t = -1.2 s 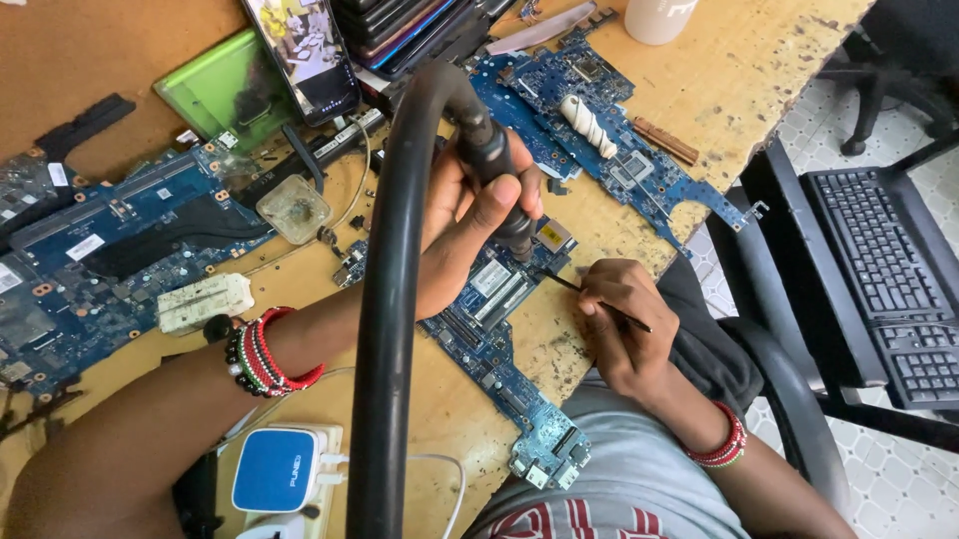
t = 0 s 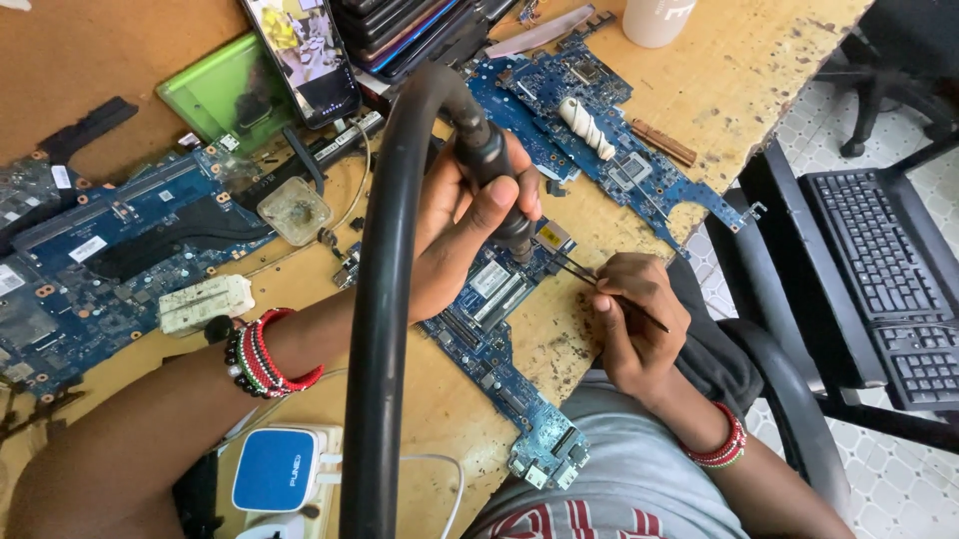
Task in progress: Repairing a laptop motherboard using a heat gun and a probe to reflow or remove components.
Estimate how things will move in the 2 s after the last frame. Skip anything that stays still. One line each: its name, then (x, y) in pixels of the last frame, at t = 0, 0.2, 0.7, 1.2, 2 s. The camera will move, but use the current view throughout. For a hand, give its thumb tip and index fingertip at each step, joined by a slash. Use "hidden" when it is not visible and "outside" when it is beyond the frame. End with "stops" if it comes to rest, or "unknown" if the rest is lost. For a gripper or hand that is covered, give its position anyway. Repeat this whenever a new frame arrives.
black hot air gun with hose: (489, 165) (487, 164) (479, 161) (469, 152) (413, 168)
black tweezers: (605, 287) (602, 286) (627, 243) (608, 228) (566, 226)
left hand: (508, 187)/(519, 183) (509, 190)/(518, 184) (503, 194)/(519, 174) (491, 188)/(509, 170) (432, 206)/(455, 186)
right hand: (603, 296)/(600, 292) (601, 294)/(596, 292) (633, 243)/(638, 246) (609, 238)/(609, 238) (609, 192)/(606, 175)

